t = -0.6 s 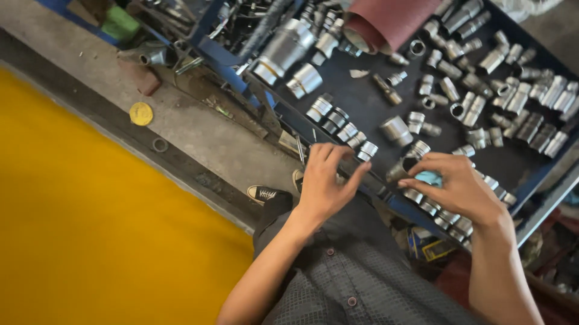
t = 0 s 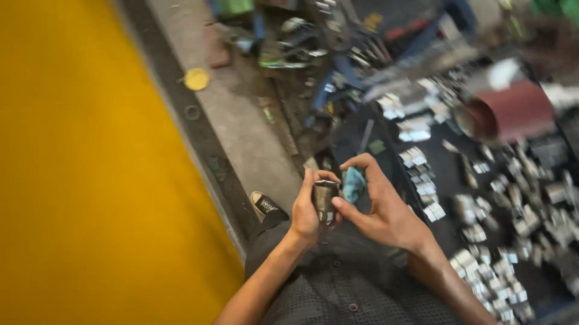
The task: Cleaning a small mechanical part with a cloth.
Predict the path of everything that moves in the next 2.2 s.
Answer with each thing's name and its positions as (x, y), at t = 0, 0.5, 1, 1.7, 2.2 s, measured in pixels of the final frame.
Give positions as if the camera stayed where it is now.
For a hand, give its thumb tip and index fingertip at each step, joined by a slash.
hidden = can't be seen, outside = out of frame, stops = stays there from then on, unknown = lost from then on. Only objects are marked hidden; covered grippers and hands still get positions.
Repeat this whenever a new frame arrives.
large steel socket: (326, 201) (200, 224) (154, 293) outside outside
small light blue cloth: (353, 184) (173, 239) outside outside outside
left hand: (307, 170)/(337, 182) (166, 222)/(189, 208) (117, 312)/(126, 285) outside outside
right hand: (336, 201)/(342, 168) (189, 235)/(162, 229) (126, 302)/(96, 316) outside outside

